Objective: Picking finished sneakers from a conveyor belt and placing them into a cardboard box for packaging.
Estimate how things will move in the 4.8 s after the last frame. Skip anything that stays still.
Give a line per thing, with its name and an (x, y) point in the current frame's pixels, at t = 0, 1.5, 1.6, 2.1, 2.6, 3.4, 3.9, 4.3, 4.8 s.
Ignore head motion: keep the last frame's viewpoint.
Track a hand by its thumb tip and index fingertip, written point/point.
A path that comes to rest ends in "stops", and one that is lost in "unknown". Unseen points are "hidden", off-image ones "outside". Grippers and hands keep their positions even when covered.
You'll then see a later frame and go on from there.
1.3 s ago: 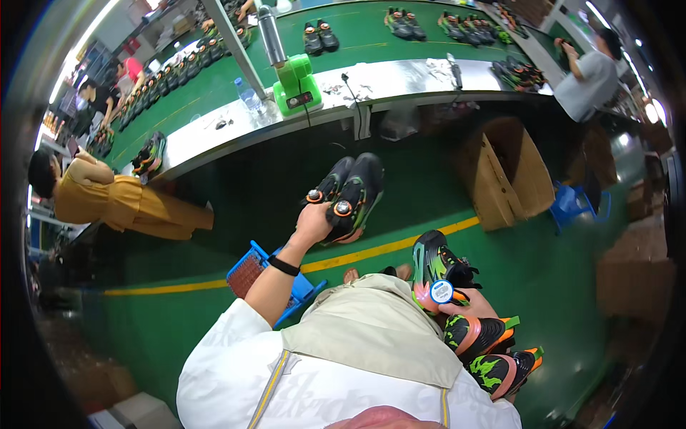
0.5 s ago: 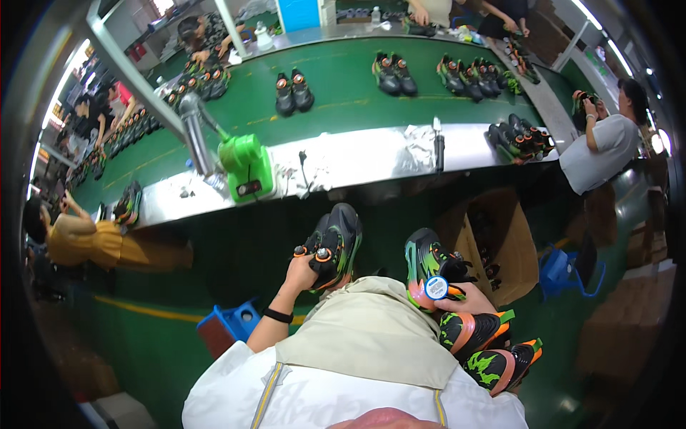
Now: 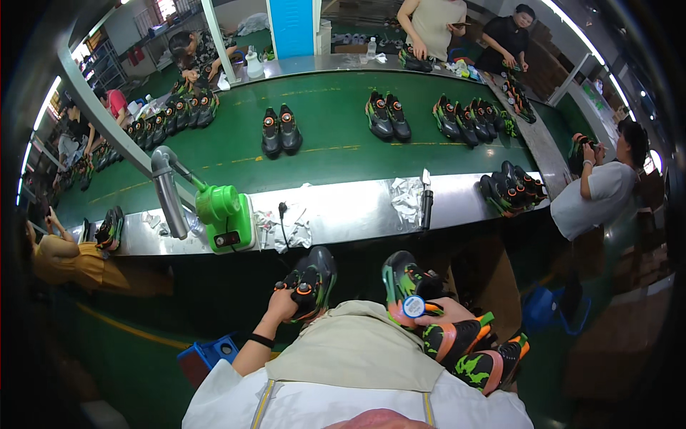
pair of black sneakers with green and orange trim: (309, 282) (377, 103) (381, 102) (363, 138) (350, 167) (354, 81) (346, 52) (332, 55) (332, 64)
pair of black sneakers with green and orange trim: (475, 353) (513, 211) (518, 205) (516, 193) (515, 181) (521, 172) (498, 134) (475, 121) (469, 118)
pair of black sneakers with green and orange trim: (409, 286) (443, 167) (448, 163) (451, 156) (449, 146) (463, 137) (441, 105) (420, 102) (418, 105)
left hand: (294, 302)/(297, 297) (365, 125)/(367, 111) (370, 123)/(373, 109) (358, 156)/(355, 149) (343, 187)/(339, 177) (344, 87)/(344, 87) (338, 57)/(336, 58) (326, 59)/(324, 59) (327, 67)/(324, 68)
right hand: (417, 322)/(415, 312) (458, 190)/(452, 189) (464, 183)/(457, 184) (468, 173)/(459, 176) (467, 162)/(458, 165) (477, 155)/(473, 157) (455, 120)/(451, 122) (436, 113)/(429, 116) (430, 114)/(425, 116)

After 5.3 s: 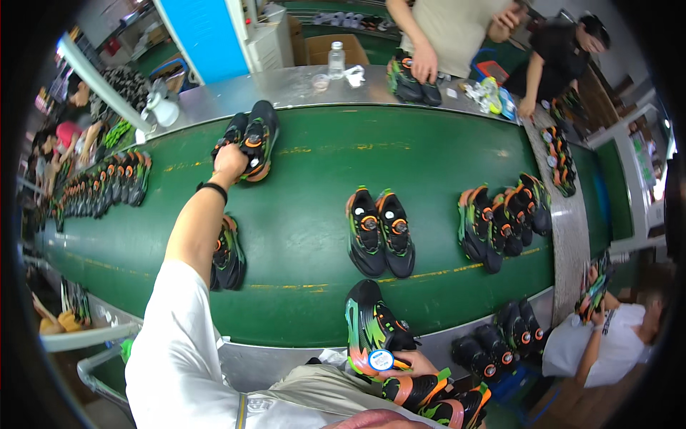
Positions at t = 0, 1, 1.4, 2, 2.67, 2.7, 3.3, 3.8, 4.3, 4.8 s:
pair of black sneakers with green and orange trim: (250, 140) (264, 99) (263, 98) (261, 96) (258, 98) (260, 97) (258, 98) (256, 93) (255, 88) (235, 97)
pair of black sneakers with green and orange trim: (437, 401) (446, 374) (445, 374) (425, 375) (434, 377) (435, 377) (442, 378) (436, 377) (418, 378) (398, 409)
pair of black sneakers with green and orange trim: (376, 327) (373, 313) (372, 313) (373, 318) (376, 319) (377, 319) (376, 317) (373, 311) (372, 317) (368, 324)
left hand: (242, 155)/(240, 153) (255, 95)/(253, 96) (255, 97)/(253, 91) (267, 111)/(255, 103) (263, 113)/(254, 107) (263, 112)/(253, 107) (259, 122)/(251, 114) (259, 99)/(249, 99) (258, 97)/(249, 84) (346, 335)/(359, 320)
right hand: (382, 376)/(380, 361) (373, 352)/(370, 346) (373, 350)/(371, 344) (378, 362)/(374, 355) (390, 344)/(387, 347) (390, 344)/(387, 347) (384, 346)/(378, 347) (373, 346)/(369, 345) (373, 359)/(368, 353) (341, 360)/(358, 350)

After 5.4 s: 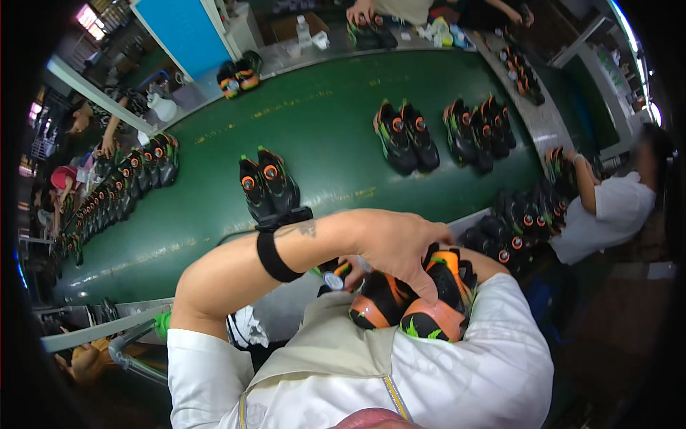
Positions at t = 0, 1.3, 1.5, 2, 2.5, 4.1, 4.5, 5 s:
pair of black sneakers with green and orange trim: (416, 297) (182, 229) (168, 167) (188, 93) (192, 84) (183, 97) stops
pair of black sneakers with green and orange trim: (338, 273) (353, 207) (341, 206) (351, 164) (352, 163) (310, 125) (218, 79) (201, 68)
left hand: (424, 302)/(447, 248) (156, 275)/(160, 237) (166, 183)/(159, 174) (201, 111)/(192, 102) (201, 92)/(191, 92) (220, 151)/(221, 161) (214, 164)/(218, 175) (215, 161)/(218, 173)
right hand: (353, 268)/(352, 251) (345, 235)/(352, 223) (332, 239)/(344, 224) (354, 198)/(359, 186) (352, 193)/(354, 182) (303, 156)/(307, 143) (202, 98)/(211, 87) (187, 80)/(191, 66)

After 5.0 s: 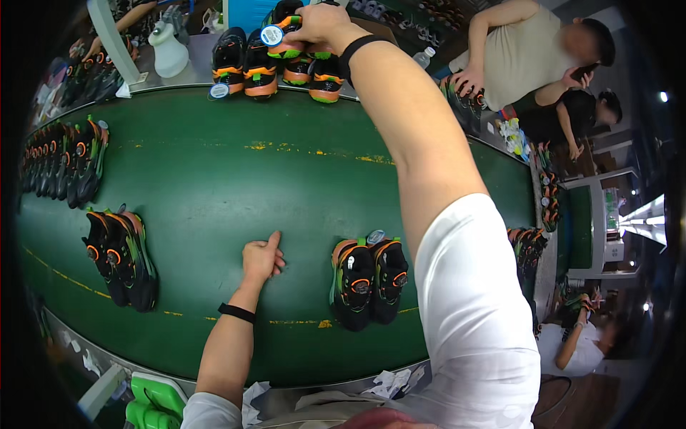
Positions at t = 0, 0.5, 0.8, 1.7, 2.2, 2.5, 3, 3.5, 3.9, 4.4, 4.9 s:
pair of black sneakers with green and orange trim: (300, 28) (301, 24) (300, 7) stops
pair of black sneakers with green and orange trim: (507, 351) (507, 351) (507, 351) (507, 351) (507, 351) (507, 351) (494, 370) (502, 379) (452, 415) (441, 388) (509, 409)
left hand: (280, 233)/(280, 255) (277, 234)/(277, 256) (277, 238)/(278, 260) (290, 354)/(292, 347) outside outside (461, 414)/(451, 416) (470, 387)/(459, 400) (468, 388)/(458, 401) (462, 372)/(452, 384) (474, 376)/(464, 389)
right hand: (287, 38)/(305, 17) (302, 13)/outside outside outside outside outside (502, 406)/(509, 399) (494, 405)/(498, 400) (446, 426)/(446, 424) (429, 390)/(429, 388) (529, 367)/(537, 361)

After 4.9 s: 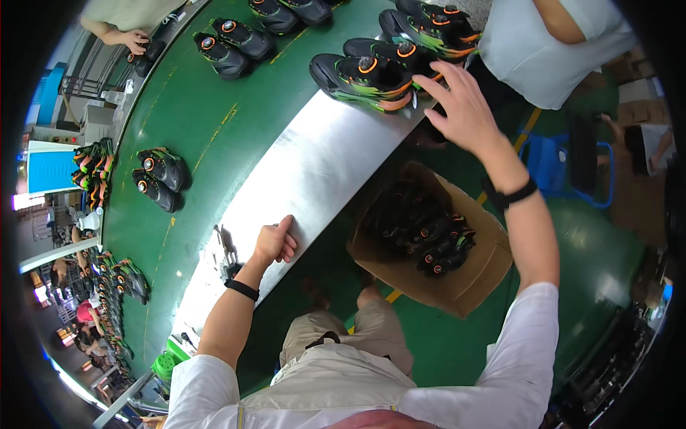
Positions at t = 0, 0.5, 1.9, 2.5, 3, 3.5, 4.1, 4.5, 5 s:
pair of black sneakers with green and orange trim: (373, 74) (385, 129) (434, 244) (434, 244) (434, 244) (434, 244) (434, 244) hidden hidden
pair of black sneakers with green and orange trim: (431, 27) hidden (432, 15) (437, 36) (429, 243) (397, 238) (435, 252) stops
pair of black sneakers with green and orange trim: hidden hidden hidden hidden hidden (397, 138) (430, 104) (445, 245) (433, 255)
left hand: (289, 216)/(291, 246) (302, 210)/(301, 239) (278, 218)/(281, 252) (288, 222)/(287, 258) (300, 226)/(301, 255) (308, 235)/(308, 260) (336, 239)/(335, 270) (300, 258)/(301, 287) (321, 250)/(321, 276)
right hand: (434, 110)/(422, 81) (420, 175)/(433, 163) (481, 60)/(469, 28) (423, 85)/(433, 69) (422, 275)/(429, 258) (379, 271)/(381, 263) (505, 148)/(497, 125) (443, 310)/(453, 295) (418, 285)/(424, 278)

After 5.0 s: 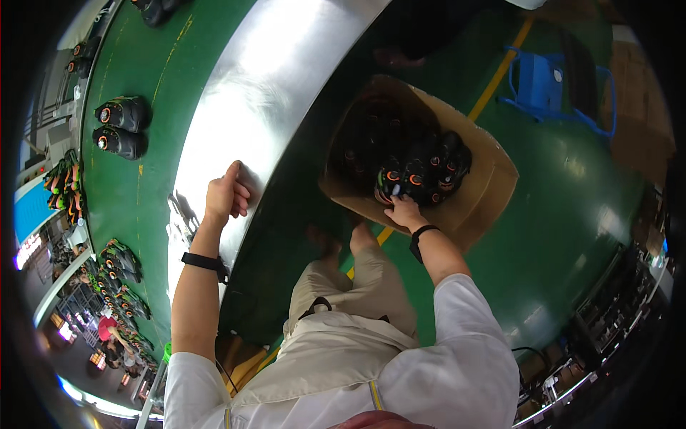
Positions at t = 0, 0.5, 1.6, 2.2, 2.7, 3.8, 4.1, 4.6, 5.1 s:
pair of black sneakers with green and orange trim: (403, 176) (441, 188) hidden hidden hidden hidden (445, 164) stops
left hand: (235, 165)/(241, 197) (325, 154)/(328, 173) (447, 319)/(454, 316) (479, 305)/(482, 299) (460, 338)/(463, 332) (383, 374)/(386, 371) (384, 368)/(382, 365) (319, 347)/(322, 344) (261, 209)/(264, 208)
right hand: (385, 209)/(393, 201) (448, 230)/(452, 229) (418, 212)/(416, 202) (366, 269)/(363, 263) (388, 344)/(386, 339) (415, 340)/(415, 334) (439, 326)/(437, 317) (438, 302)/(436, 286) (445, 217)/(447, 177)

